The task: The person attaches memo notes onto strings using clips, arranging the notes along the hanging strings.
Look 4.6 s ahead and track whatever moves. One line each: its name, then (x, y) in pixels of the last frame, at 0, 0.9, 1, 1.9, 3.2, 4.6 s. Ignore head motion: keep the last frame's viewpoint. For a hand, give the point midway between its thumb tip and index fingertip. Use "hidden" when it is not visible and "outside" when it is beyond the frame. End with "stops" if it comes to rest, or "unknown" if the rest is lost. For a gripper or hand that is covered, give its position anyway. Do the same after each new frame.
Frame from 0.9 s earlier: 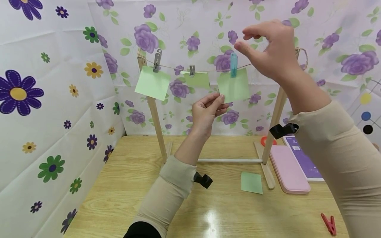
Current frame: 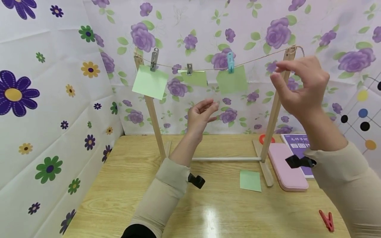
light green memo note: (251, 180) (251, 180) (251, 180) (251, 180) (241, 181) (235, 146)
red clothespin: (327, 221) (327, 221) (327, 221) (328, 222) (325, 210) (303, 136)
left hand: (214, 104) (207, 148) (208, 151) (232, 169) (230, 181) (225, 147)
right hand: (271, 70) (289, 162) (292, 166) (307, 201) (308, 210) (297, 136)

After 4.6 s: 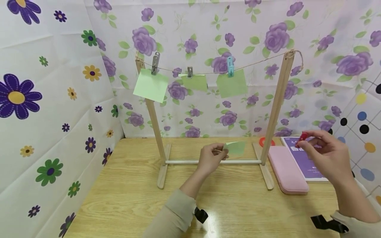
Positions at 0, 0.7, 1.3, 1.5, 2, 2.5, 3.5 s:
light green memo note: (235, 149) (244, 125) (261, 101) (262, 94) (268, 82) (270, 79) hidden
red clothespin: (302, 139) (287, 100) (286, 64) (286, 57) (284, 46) (278, 49) hidden
left hand: (225, 149) (231, 133) (244, 114) (246, 108) (250, 98) (253, 95) unknown
right hand: (296, 139) (287, 97) (287, 53) (287, 43) (284, 32) (275, 35) unknown

